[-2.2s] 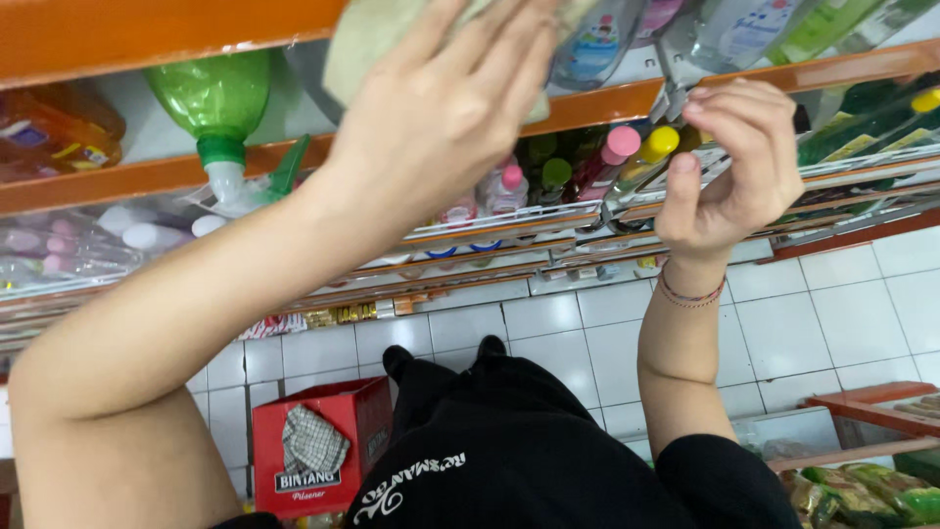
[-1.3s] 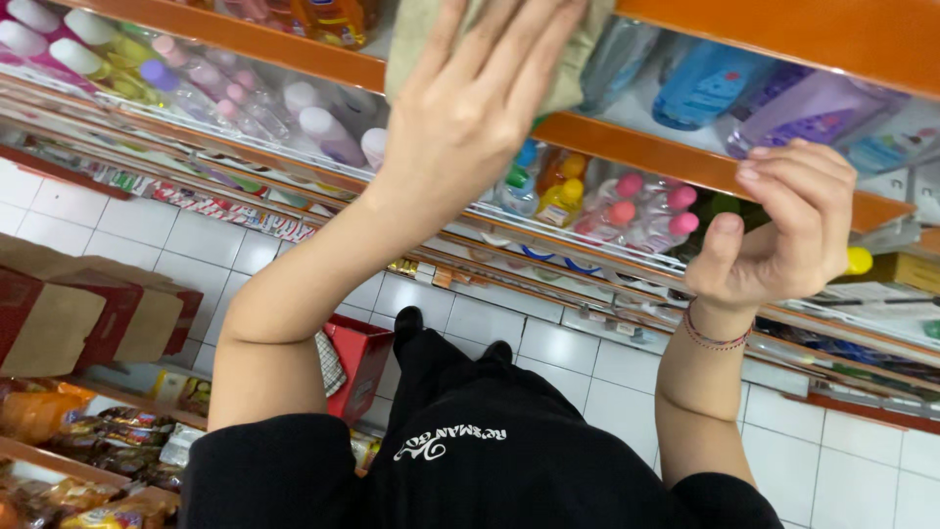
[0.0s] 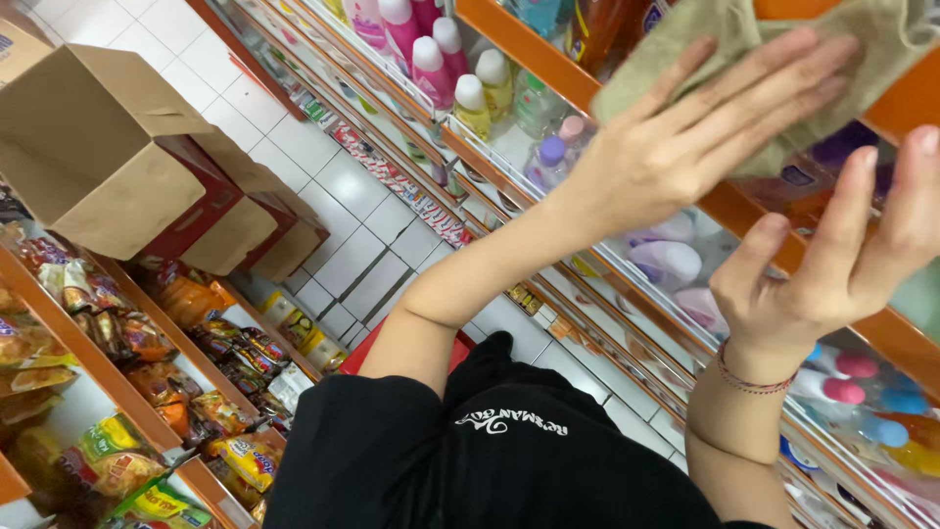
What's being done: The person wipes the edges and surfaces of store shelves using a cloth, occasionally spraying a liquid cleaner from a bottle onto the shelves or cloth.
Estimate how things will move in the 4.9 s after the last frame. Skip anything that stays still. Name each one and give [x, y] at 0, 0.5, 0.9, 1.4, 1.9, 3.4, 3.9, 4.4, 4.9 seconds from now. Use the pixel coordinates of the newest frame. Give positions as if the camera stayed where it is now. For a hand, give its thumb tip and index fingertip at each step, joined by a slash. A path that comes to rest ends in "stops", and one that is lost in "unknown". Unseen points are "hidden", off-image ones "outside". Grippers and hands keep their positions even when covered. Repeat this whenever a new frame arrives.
pale green cloth: [756, 81] [682, 20] outside outside outside [577, 96] [489, 62] [516, 68] [584, 149]
left hand: [739, 125]/[801, 73] [642, 77]/outside [550, 31]/outside [532, 11]/outside [561, 40]/outside [566, 133]/[599, 83] [498, 103]/[513, 32] [516, 106]/[505, 27] [566, 193]/[595, 134]
right hand: [779, 220]/[861, 152] [700, 143]/[792, 48] [694, 150]/[771, 70] [691, 152]/[764, 68] [677, 150]/[742, 83] [637, 233]/[672, 183] [643, 232]/[676, 181] [632, 228]/[664, 181] [652, 249]/[666, 236]

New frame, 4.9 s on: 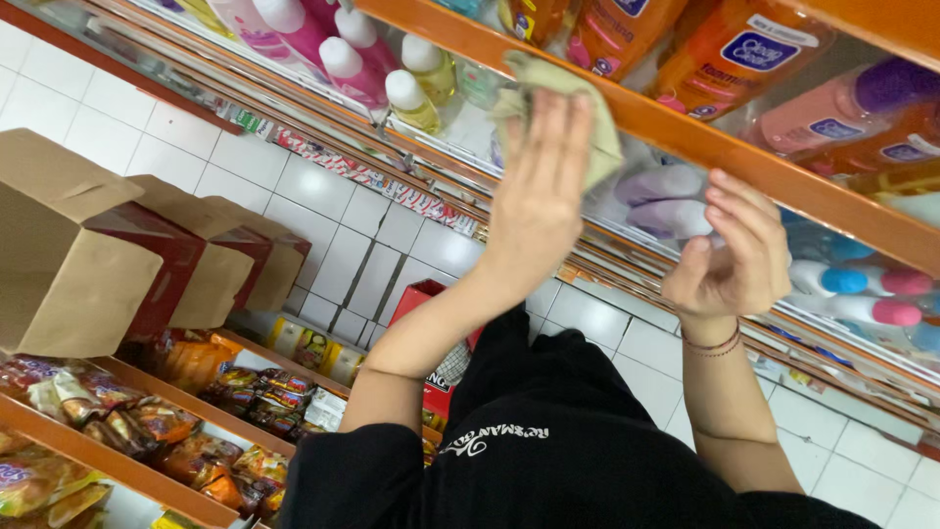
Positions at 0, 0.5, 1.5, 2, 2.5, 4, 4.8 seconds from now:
pale green cloth: [561, 121] [547, 131] [726, 163] [843, 199] outside outside outside
left hand: [556, 179]/[571, 102] [563, 168]/[590, 116] [729, 204]/[773, 158] [831, 251]/[911, 209] [918, 271]/outside outside outside
right hand: [699, 226]/[712, 204] [744, 249]/[759, 235] outside outside outside outside outside

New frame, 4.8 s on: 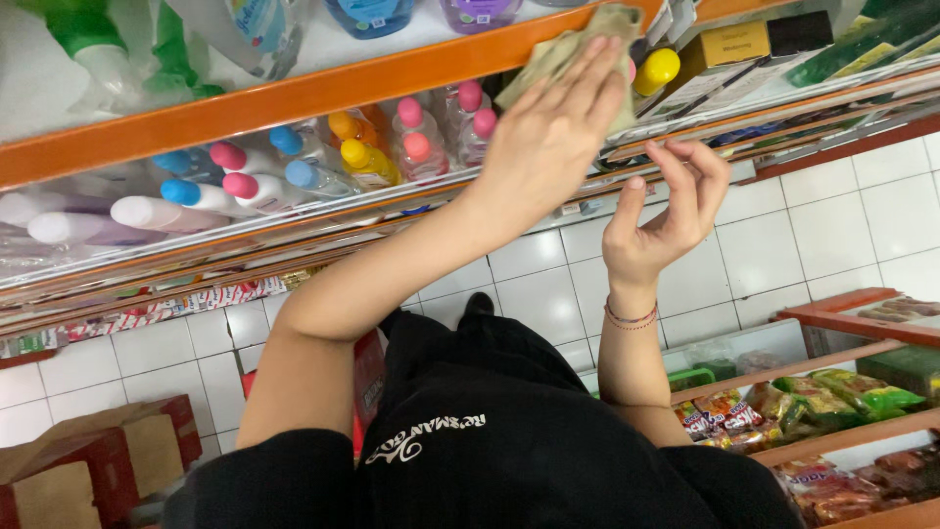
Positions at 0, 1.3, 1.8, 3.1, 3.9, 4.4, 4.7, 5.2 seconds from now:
pale green cloth: [576, 66] [329, 129] [550, 102] [76, 312] outside outside outside outside
left hand: [590, 122]/[614, 64] [405, 175]/[413, 110] [566, 148]/[576, 91] [303, 230]/[247, 201] outside outside outside outside
right hand: [637, 173]/[652, 145] [590, 128]/[571, 93] [657, 137]/[638, 93] [407, 231]/[389, 209] [80, 322]/[32, 324] [62, 327]/[7, 330] [62, 319]/[2, 316] [52, 330]/outside

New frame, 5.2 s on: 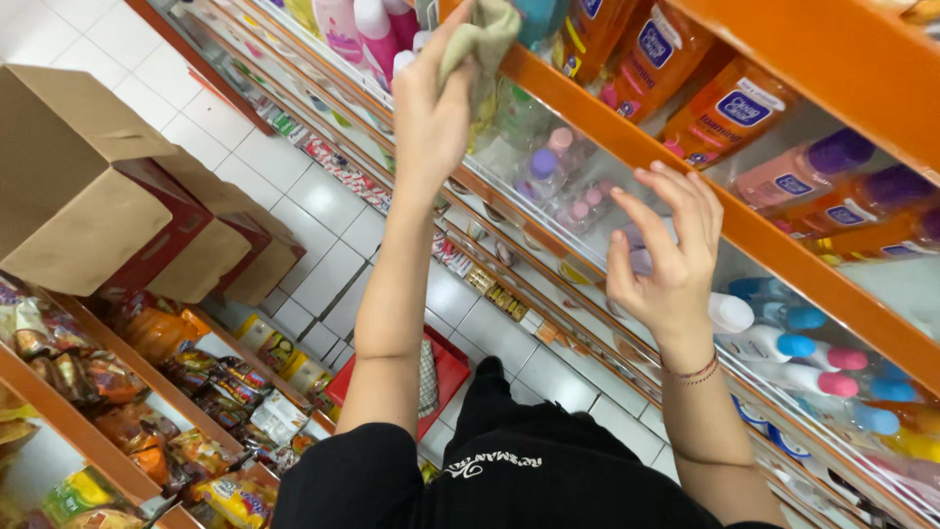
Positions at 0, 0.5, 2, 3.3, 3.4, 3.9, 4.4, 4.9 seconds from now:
pale green cloth: [479, 44] [670, 47] [388, 263] [369, 298] [368, 301] [368, 301] [368, 301] hidden
black and white checkered cloth: [426, 376] [426, 376] [363, 287] [390, 293] [410, 293] [536, 286] outside outside
left hand: [466, 60]/outside [644, 88]/[698, 5] [392, 304]/[358, 299] [423, 322]/[391, 320] [422, 316]/[394, 314] [562, 285]/[499, 254] outside outside
right hand: [620, 232]/[617, 194] [739, 204]/[814, 121] [393, 244]/[394, 231] [393, 268]/[379, 286] [418, 255]/[402, 269] [543, 266]/[521, 253] outside outside

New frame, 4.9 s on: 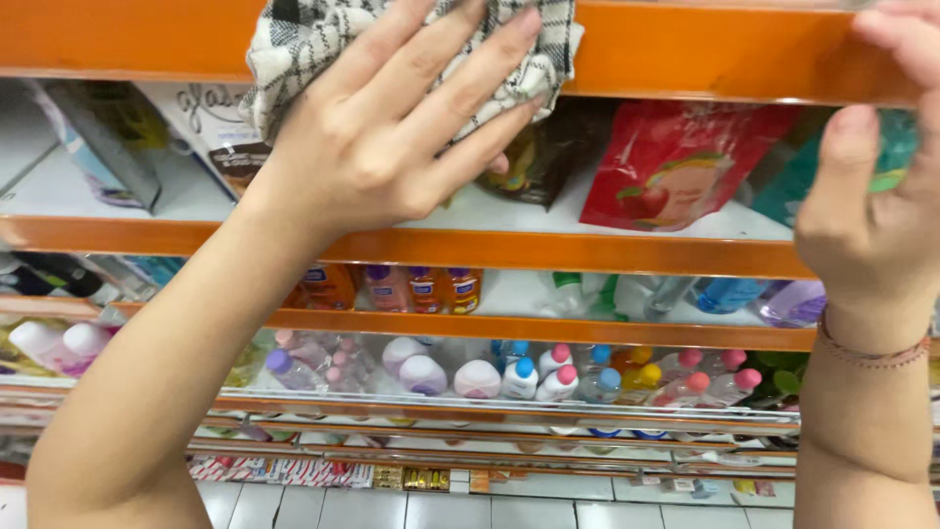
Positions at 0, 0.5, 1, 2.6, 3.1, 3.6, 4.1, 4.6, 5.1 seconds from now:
black and white checkered cloth: [411, 51] [707, 17] outside outside outside outside outside outside outside
left hand: [449, 142]/[483, 98] [727, 122]/[758, 91] outside outside outside outside unknown
right hand: [865, 145]/[851, 80] outside outside outside outside outside outside outside outside

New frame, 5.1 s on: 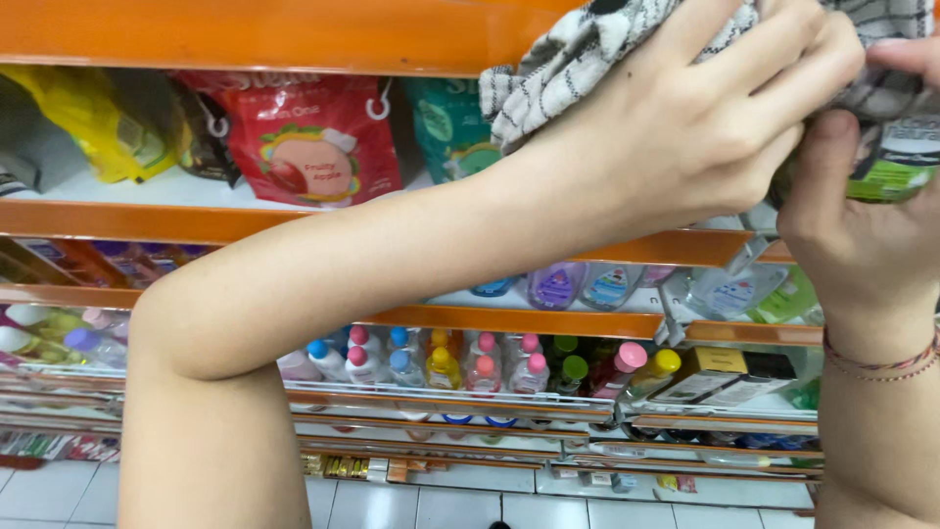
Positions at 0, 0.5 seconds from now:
black and white checkered cloth: [690, 51] [340, 58]
left hand: [706, 120]/[724, 74] [355, 115]/[360, 105]
right hand: [831, 134]/[865, 72] [632, 104]/[635, 63]

